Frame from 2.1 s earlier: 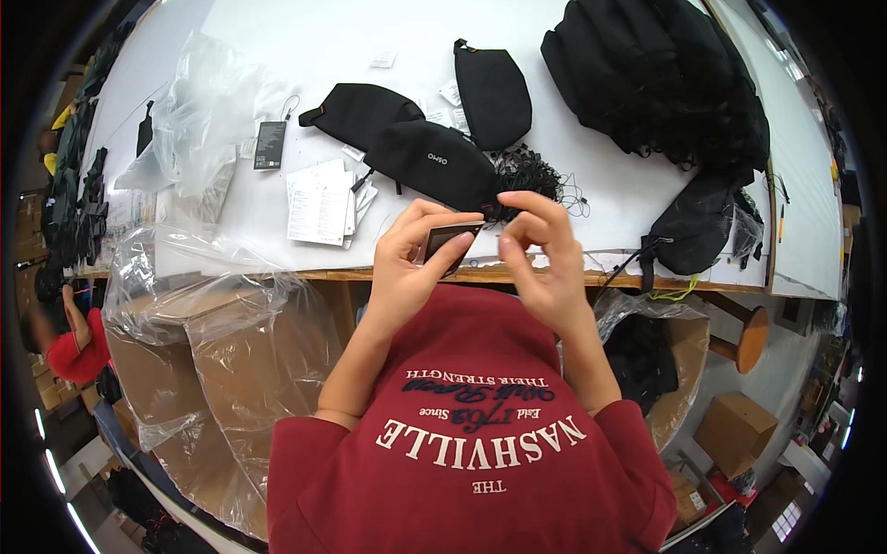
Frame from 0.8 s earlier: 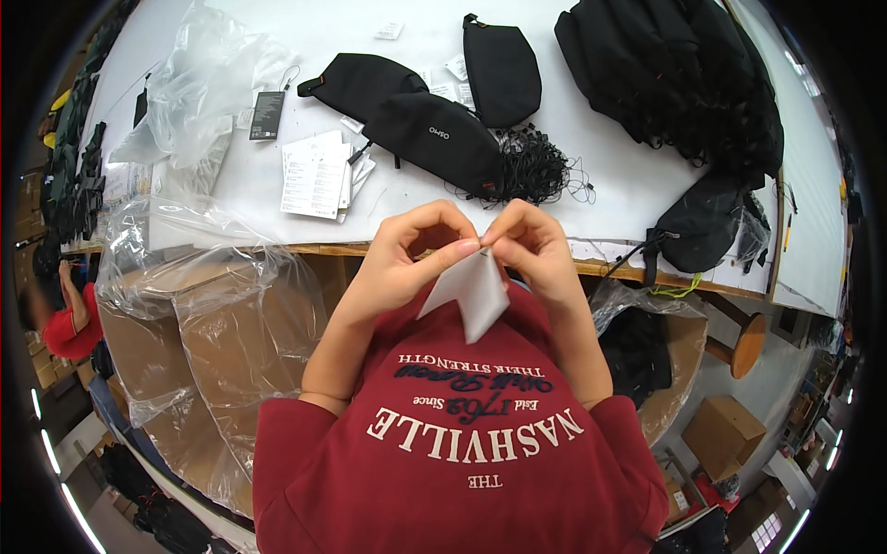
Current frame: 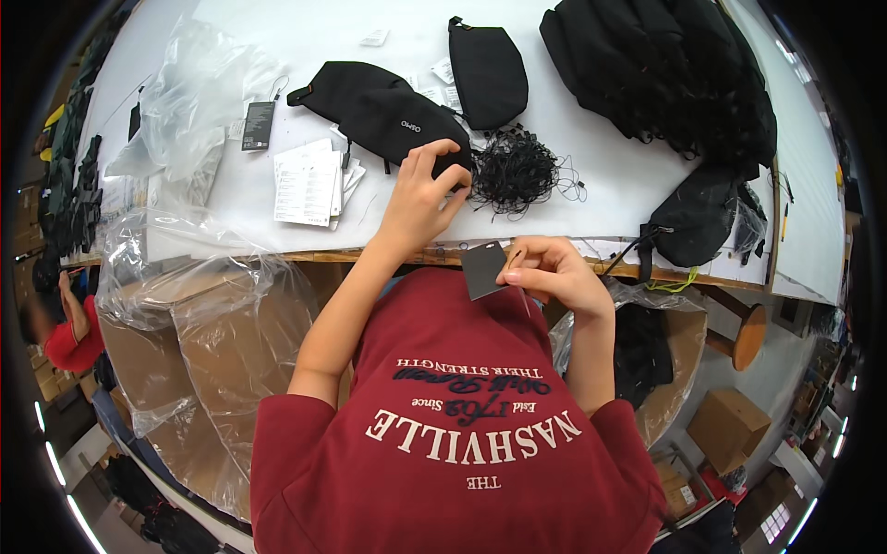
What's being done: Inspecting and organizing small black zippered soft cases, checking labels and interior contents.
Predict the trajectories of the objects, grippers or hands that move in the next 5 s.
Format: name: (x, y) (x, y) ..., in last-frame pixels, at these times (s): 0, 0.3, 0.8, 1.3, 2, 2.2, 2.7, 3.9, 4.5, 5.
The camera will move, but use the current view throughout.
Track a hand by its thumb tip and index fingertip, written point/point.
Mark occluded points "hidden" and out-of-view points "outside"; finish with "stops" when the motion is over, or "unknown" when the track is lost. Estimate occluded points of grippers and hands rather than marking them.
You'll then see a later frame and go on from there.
black zippered soft case: (405, 130) (392, 126) (390, 167) (397, 194) (397, 194) (397, 194) (397, 194) (406, 183) (416, 229) (407, 255)
black and white hang tag: (484, 270) (477, 270) (448, 218) (434, 267) (453, 244) (455, 240) (454, 243) hidden hidden hidden
left hand: (462, 191)/(464, 180) (450, 193)/(455, 177) (400, 245)/(401, 239) (332, 229)/(337, 225) (432, 283)/(435, 285) (426, 281)/(429, 283) (436, 287)/(434, 289) (478, 341)/(468, 333) (411, 248)/(418, 231) (409, 264)/(420, 253)
right hand: (509, 275)/(511, 282) (498, 271)/(503, 279) (430, 249)/(432, 245) (474, 247)/(474, 232) (467, 285)/(463, 255) (461, 294)/(458, 264) (461, 287)/(453, 271) (408, 226)/(416, 199) (456, 229)/(471, 224) (446, 259)/(461, 248)

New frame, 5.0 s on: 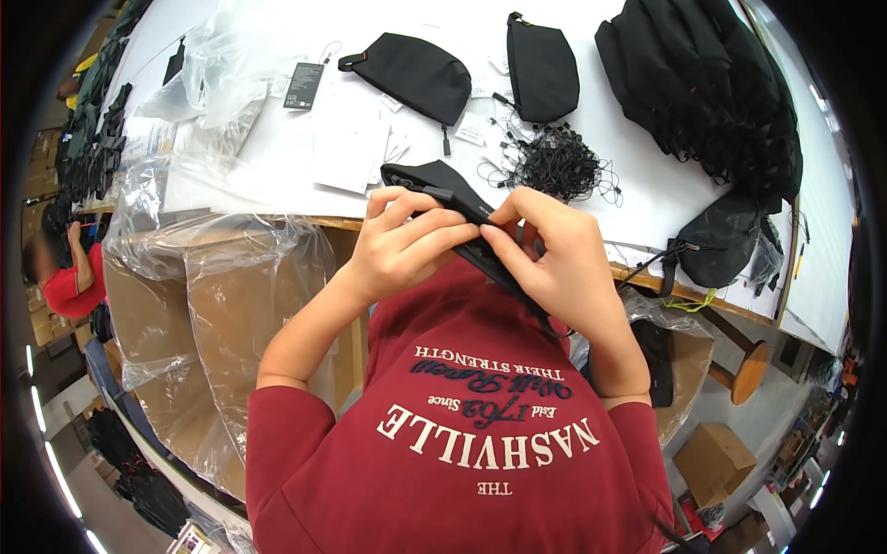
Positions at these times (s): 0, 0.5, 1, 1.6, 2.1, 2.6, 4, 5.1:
black zippered soft case: (464, 219) (463, 264) (458, 232) (444, 201) (437, 217) (438, 218) (482, 246) (500, 260)
black and white hang tag: hidden hidden (490, 279) (478, 259) (464, 285) (529, 268) (549, 114) hidden
left hand: (448, 238)/(464, 228) (433, 287)/(441, 275) (441, 269)/(439, 250) (414, 234)/(421, 225) (416, 241)/(416, 217) (421, 242)/(421, 224) (452, 277)/(465, 259) (480, 269)/(482, 257)
right hand: (493, 235)/(509, 227) (477, 151)/(484, 147) (486, 143)/(504, 137) (502, 279)/(509, 196) (472, 305)/(456, 267) (492, 262)/(513, 246) (545, 125)/(532, 166) (522, 256)/(547, 248)

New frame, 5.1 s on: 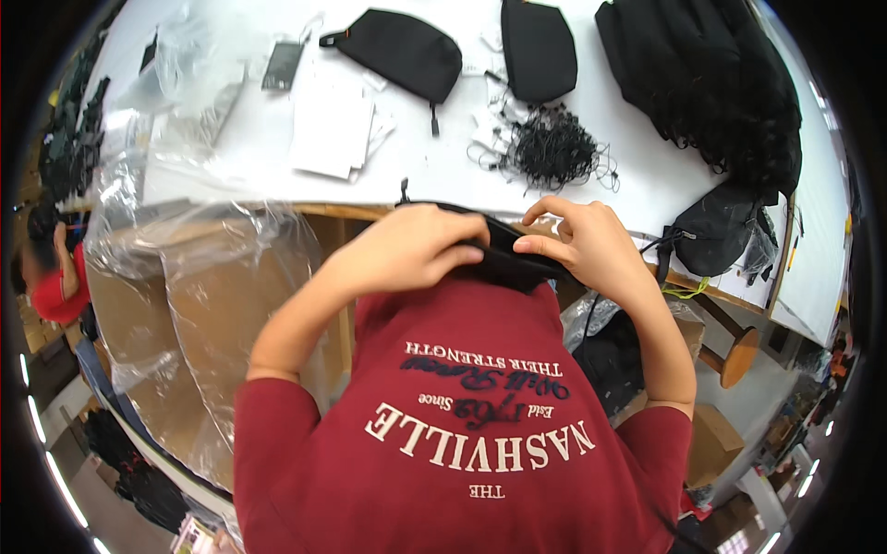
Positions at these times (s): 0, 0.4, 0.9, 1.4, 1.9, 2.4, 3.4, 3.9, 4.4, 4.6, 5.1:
black zippered soft case: (496, 249) (503, 181) (468, 164) (497, 224) (485, 230) (439, 148) (445, 227) (441, 235) (443, 233) (450, 169) (510, 173)
left hand: (472, 255)/(475, 242) (436, 169)/(418, 137) (455, 150)/(462, 137) (498, 207)/(504, 183) (507, 143)/(513, 147) (434, 19)/(456, 31) (498, 125)/(497, 137) (499, 137)/(499, 149) (481, 112)/(482, 141) (432, 75)/(450, 89) (410, 133)/(421, 100)
right hand: (517, 243)/(543, 233) (550, 239)/(560, 235) (540, 215)/(541, 228) (561, 164)/(573, 156) (537, 181)/(543, 171) (477, 264)/(480, 256) (547, 175)/(540, 124) (560, 187)/(549, 141) (550, 183)/(556, 133) (473, 275)/(459, 217) (567, 209)/(592, 156)

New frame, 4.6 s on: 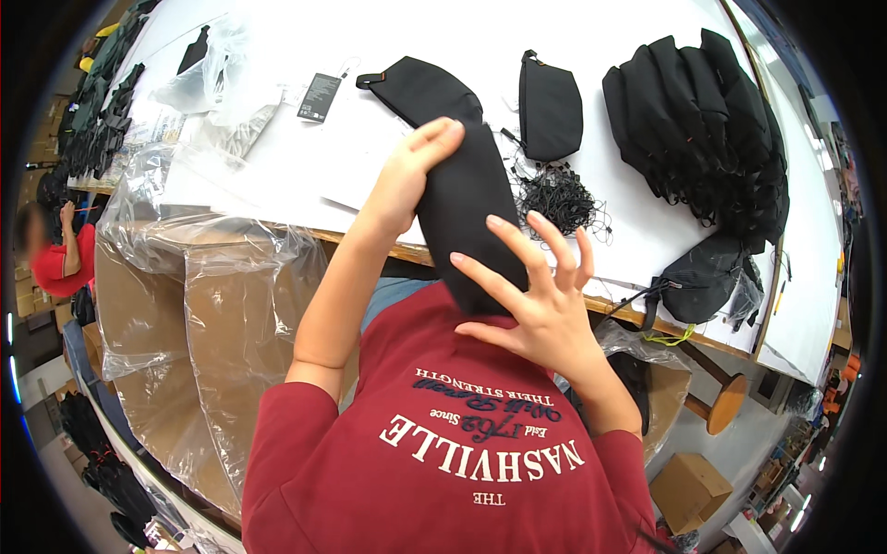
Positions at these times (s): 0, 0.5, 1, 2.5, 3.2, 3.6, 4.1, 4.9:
black zippered soft case: (468, 215) (518, 222) (509, 237) (644, 227) (633, 241) stops
black and white hang tag: hidden hidden hidden (353, 151) (339, 157) (367, 167) (447, 207) (455, 228)
left hand: (458, 130)/(471, 144) (434, 179)/(444, 150) (438, 212)/(443, 203) (364, 167)/(349, 148) (360, 163)/(319, 136) (352, 162)/(334, 127) (458, 189)/(454, 162) (467, 244)/(469, 249)
right hand: (478, 311)/(471, 257) (564, 256)/(588, 210) (569, 265)/(579, 245) (619, 267)/(639, 257) (660, 217)/(663, 219) (642, 207)/(645, 212) (612, 224)/(621, 224) (547, 283)/(549, 281)

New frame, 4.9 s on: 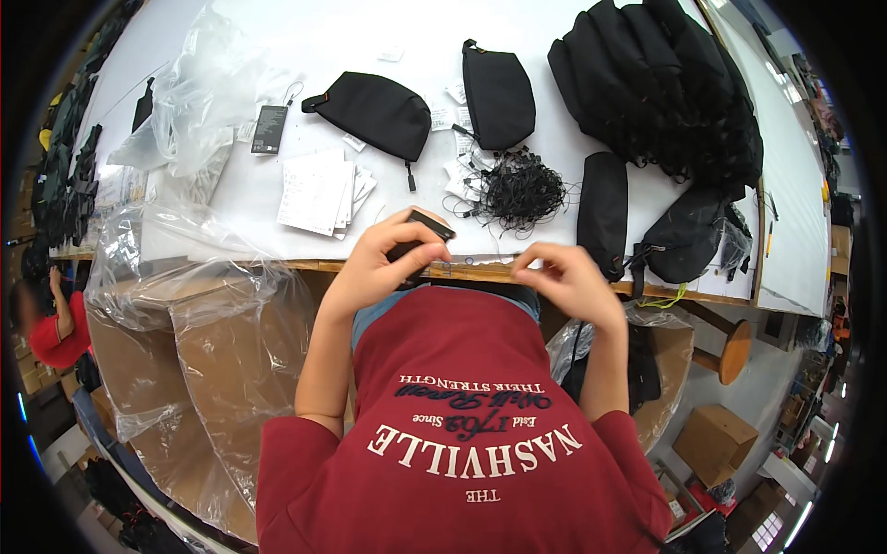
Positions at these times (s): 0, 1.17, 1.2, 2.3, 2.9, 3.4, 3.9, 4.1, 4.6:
black zippered soft case: (376, 114) (376, 114) (376, 114) (376, 114) (376, 114) (381, 133) (419, 188) stops
black and white hang tag: (420, 235) (439, 245) (439, 244) (442, 278) (449, 250) (453, 260) stops
left hand: (434, 249)/(438, 253) (458, 258)/(452, 252) (457, 256)/(451, 251) (444, 265)/(455, 258) (438, 214)/(439, 212) (330, 145)/(315, 147) (418, 261)/(424, 249) (423, 272)/(425, 260) (393, 252)/(394, 249)
right hand: (524, 271)/(526, 268) (464, 246)/(465, 218) (465, 246)/(466, 221) (475, 263)/(479, 253) (472, 253)/(474, 255) (475, 265)/(472, 263) (441, 271)/(442, 264) (443, 277)/(442, 266) (478, 255)/(481, 247)

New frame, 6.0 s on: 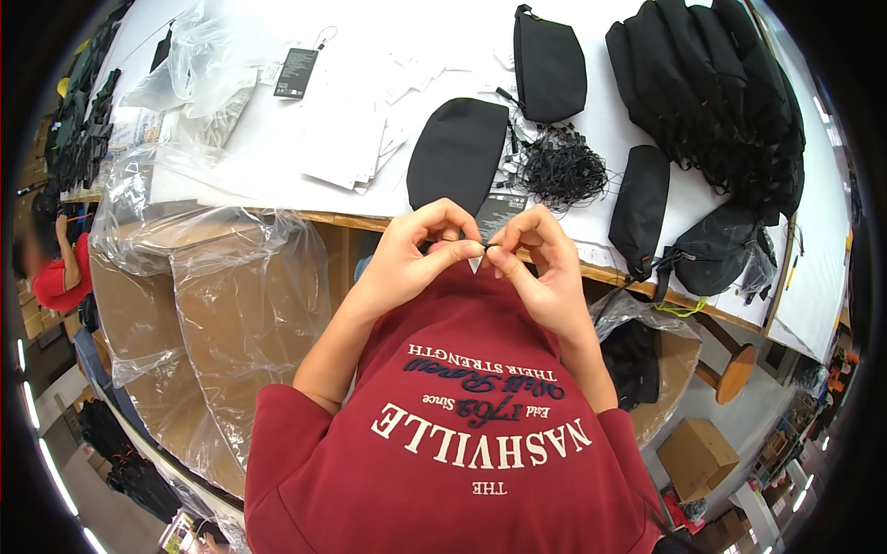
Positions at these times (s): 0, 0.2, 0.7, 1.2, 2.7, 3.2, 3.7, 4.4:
black zippered soft case: (459, 155) (459, 155) (459, 155) (449, 196) (465, 241) (465, 271) (453, 198) (420, 183)
black and white hang tag: (496, 222) (496, 220) (494, 216) (524, 274) hidden hidden hidden (559, 230)
small white desiccant packet: hidden hidden hidden hidden hidden (485, 84) (473, 198) hidden
left hand: (474, 245)/(470, 243) (472, 249)/(469, 242) (476, 249)/(473, 247) (499, 336)/(496, 325) (435, 252)/(454, 242) (446, 295)/(446, 273) (435, 252)/(444, 234) (400, 223)/(393, 204)
right hand: (490, 251)/(506, 245) (491, 251)/(508, 244) (499, 245)/(505, 232) (488, 206)/(484, 219) (489, 239)/(497, 240) (492, 81)/(492, 66) (496, 203)/(506, 161) (566, 192)/(561, 193)

